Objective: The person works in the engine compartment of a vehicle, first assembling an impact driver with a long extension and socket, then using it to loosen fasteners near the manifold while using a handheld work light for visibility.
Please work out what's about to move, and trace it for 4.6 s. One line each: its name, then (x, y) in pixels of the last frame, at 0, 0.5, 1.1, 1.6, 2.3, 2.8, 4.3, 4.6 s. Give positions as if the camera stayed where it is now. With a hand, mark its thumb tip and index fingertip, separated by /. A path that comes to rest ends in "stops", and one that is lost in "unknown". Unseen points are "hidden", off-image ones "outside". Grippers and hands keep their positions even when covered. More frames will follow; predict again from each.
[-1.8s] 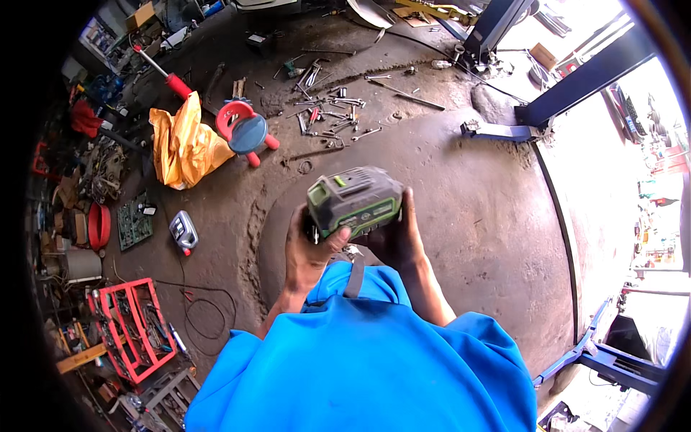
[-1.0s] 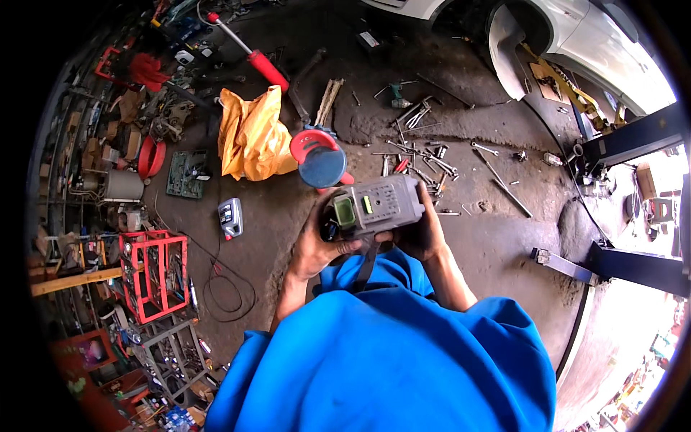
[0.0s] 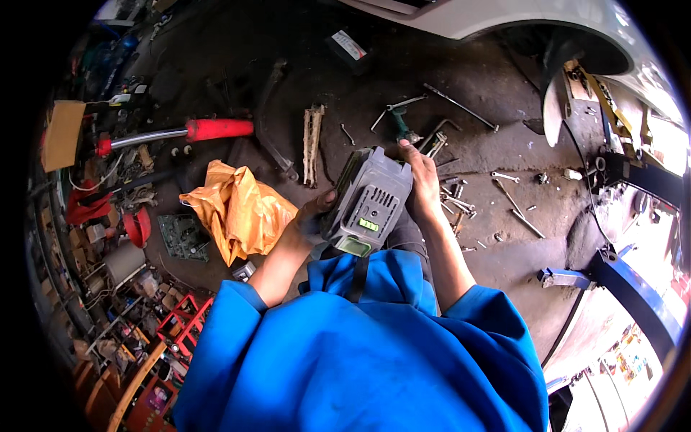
green and grey battery pack: (367, 202) (370, 145) (335, 177) (348, 180) (339, 142) (308, 143) (291, 152) (295, 166)
teal cordless impact driver: (403, 125) (403, 125) (401, 118) (432, 138) (428, 39) (418, 3) outside (337, 12)
left hand: (324, 191)/(360, 188) (336, 136)/(366, 137) (329, 173)/(341, 170) (330, 180)/(340, 178) (319, 121)/(346, 115) (293, 108)/(321, 111) (265, 123)/(316, 126) (273, 141)/(324, 151)
right hand: (407, 141)/(383, 154) (392, 104)/(387, 111) (390, 129)/(390, 129) (414, 141)/(416, 139) (406, 23)/(381, 40) outside/(348, 2) outside/(309, 5) (251, 49)/(276, 42)

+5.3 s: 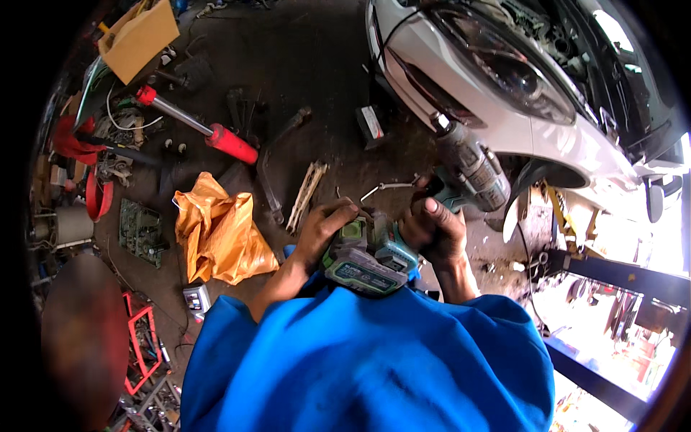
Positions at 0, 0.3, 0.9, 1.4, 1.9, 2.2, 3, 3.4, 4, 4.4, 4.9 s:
green and grey battery pack: (360, 262) (361, 253) (377, 204) (380, 217) (439, 232) (435, 253) (459, 281) (439, 288) (446, 262) (472, 242) (482, 214)
teal cordless impact driver: (464, 178) (461, 168) (443, 166) (403, 195) (367, 222) (376, 229) (446, 229) (437, 225) (429, 201) (449, 196) (460, 190)
deep metal socket: hidden hidden (322, 154) (341, 132) (343, 163) (361, 174) (466, 191) hidden hidden hidden (469, 141)
left hand: (356, 211)/(363, 221) (354, 195)/(364, 205) (300, 120)/(313, 119) (318, 96)/(327, 95) (344, 130)/(351, 129) (374, 144)/(381, 148) (480, 181)/(486, 189) (482, 192)/(486, 200) (473, 159)/(473, 169) (490, 148)/(488, 156) (485, 122)/(483, 131)
right hand: (433, 203)/(418, 184) (425, 197)/(410, 175) (407, 189)/(401, 191) (381, 225)/(381, 205) (379, 240)/(390, 206) (387, 248)/(398, 221) (439, 251)/(456, 240) (428, 243)/(448, 238) (421, 215)/(443, 210) (443, 206)/(462, 199) (457, 198)/(467, 183)

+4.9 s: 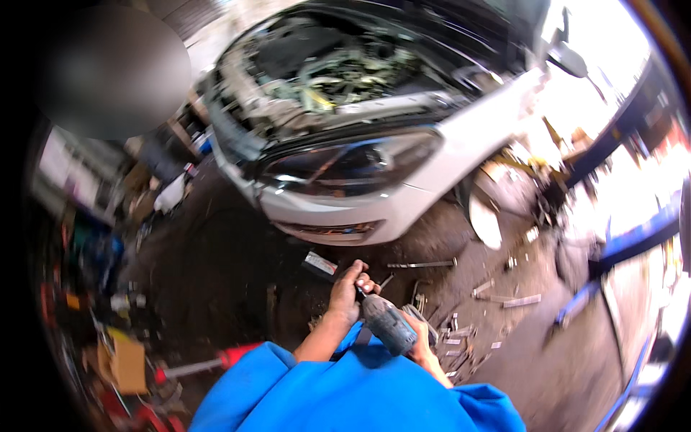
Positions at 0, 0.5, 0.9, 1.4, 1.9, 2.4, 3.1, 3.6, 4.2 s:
green and grey battery pack: (421, 322) hidden hidden hidden hidden hidden hidden hidden outside
teal cordless impact driver: (389, 323) (401, 315) (407, 308) (401, 337) (357, 375) (351, 400) hidden hidden hidden
deep metal socket: (360, 291) hidden hidden hidden hidden hidden outside outside hidden
left hand: (359, 261)/(365, 268) (349, 279)/(361, 285) (355, 276)/(365, 281) (340, 331)/(348, 334) (313, 395)/(317, 391) outside outside outside outside
right hand: (391, 330)/(390, 312) (388, 326)/(383, 311) (385, 327)/(378, 314) (380, 340)/(371, 330) (349, 374)/(338, 371) (355, 397)/(346, 400) outside outside outside

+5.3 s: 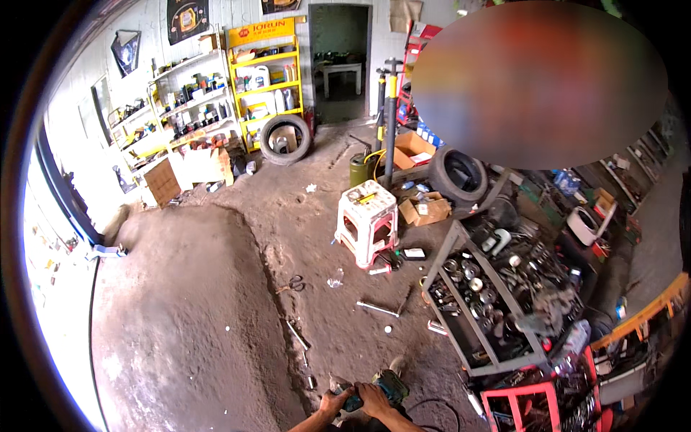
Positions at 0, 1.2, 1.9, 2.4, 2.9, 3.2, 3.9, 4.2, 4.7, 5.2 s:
green and grey battery pack: (392, 384) (342, 323) (342, 323) (342, 323) (342, 323) (342, 323) (341, 323) (370, 320) (363, 321) (310, 424)
teal cordless impact driver: (354, 397) (338, 321) (338, 321) (338, 321) (338, 321) (338, 321) (344, 316) (344, 307) (333, 308) outside
deep metal socket: hidden hidden hidden hidden hidden (368, 343) (343, 348) (329, 355) (303, 368) outside
long steel extension bar: (379, 309) (371, 312) (395, 319) (385, 312) (380, 326) (369, 337) (340, 340) (323, 349) (294, 364) outside
ratchet wrench: (403, 303) (385, 318) (398, 321) (396, 323) (384, 306) (378, 304) (368, 305) (368, 305) (368, 305) hidden
short chrome socket: (360, 303) (359, 306) (389, 319) (371, 316) (371, 316) (371, 316) (371, 316) hidden hidden hidden
left hand: (354, 389)/(341, 395) (351, 318)/(347, 322) (393, 319)/(389, 326) (386, 314)/(391, 324) (374, 324)/(376, 326) (362, 336)/(364, 337) (332, 343)/(336, 344) (314, 356)/(319, 354) (279, 377)/(284, 374) outside
right hand: (355, 400)/(356, 385) (383, 318)/(389, 320) (399, 322)/(400, 323) (396, 326)/(398, 328) (385, 310)/(385, 310) (379, 304)/(379, 305) (344, 326)/(344, 321) (356, 317)/(355, 314) (359, 322)/(351, 321) outside

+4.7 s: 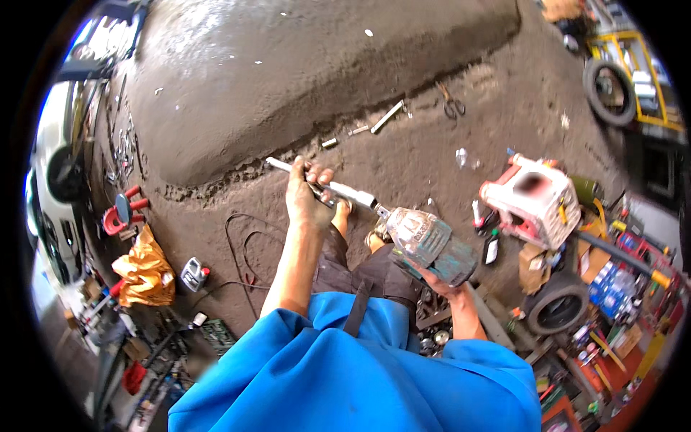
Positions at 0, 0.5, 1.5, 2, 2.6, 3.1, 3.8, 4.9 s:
green and grey battery pack: (411, 266) (227, 248) (83, 200) (73, 196) (50, 192) (50, 213) (52, 235) hidden
teal cordless impact driver: (431, 245) (159, 224) (60, 186) (56, 183) (41, 192) (50, 213) (44, 232) hidden
deep metal socket: (322, 194) (154, 241) (71, 274) (57, 252) (52, 244) (64, 249) (49, 267) hidden
long steel extension bar: (323, 183) (133, 230) (65, 239) (56, 229) (47, 222) (59, 235) (48, 249) (40, 238)
left hand: (296, 158)/(304, 167) (119, 224)/(125, 227) (70, 284)/(68, 281) (56, 262)/(54, 261) (50, 253)/(49, 250) (64, 255)/(63, 253) (47, 258)/(49, 259) (42, 235)/(45, 236)
right hand: (409, 266)/(410, 253) (195, 240)/(182, 223) (70, 198)/(71, 192) (60, 187)/(61, 183) (46, 194)/(46, 195) (54, 214)/(55, 214) (48, 236)/(48, 234) unknown

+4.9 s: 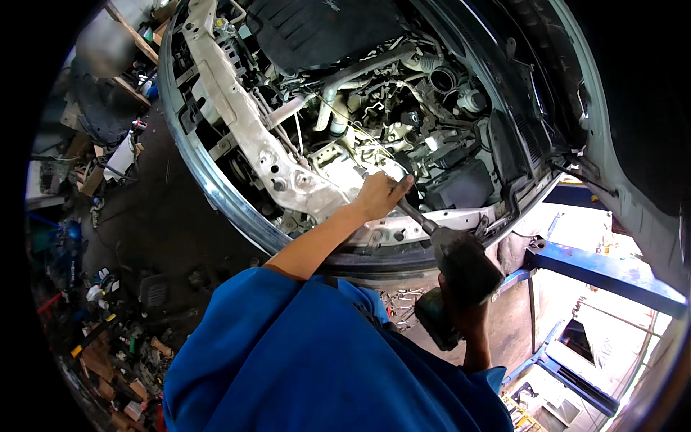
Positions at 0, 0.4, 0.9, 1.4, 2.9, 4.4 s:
green and grey battery pack: (436, 320) (442, 226) (435, 208) (424, 220) (419, 195) (411, 190)
teal cordless impact driver: (465, 270) (430, 164) (423, 156) (410, 143) (387, 134) (374, 139)
long steel extension bar: (413, 213) (387, 148) (381, 144) (378, 138) (360, 135) (343, 137)
left hand: (414, 181)/(391, 200) (385, 127)/(385, 154) (377, 124)/(376, 149) (378, 121)/(383, 144) (352, 118)/(364, 136) (328, 127)/(348, 140)
right hand: (443, 284)/(451, 266) (418, 190)/(421, 167) (416, 175)/(414, 159) (401, 169)/(403, 167) (383, 152)/(384, 144) (374, 155)/(376, 148)

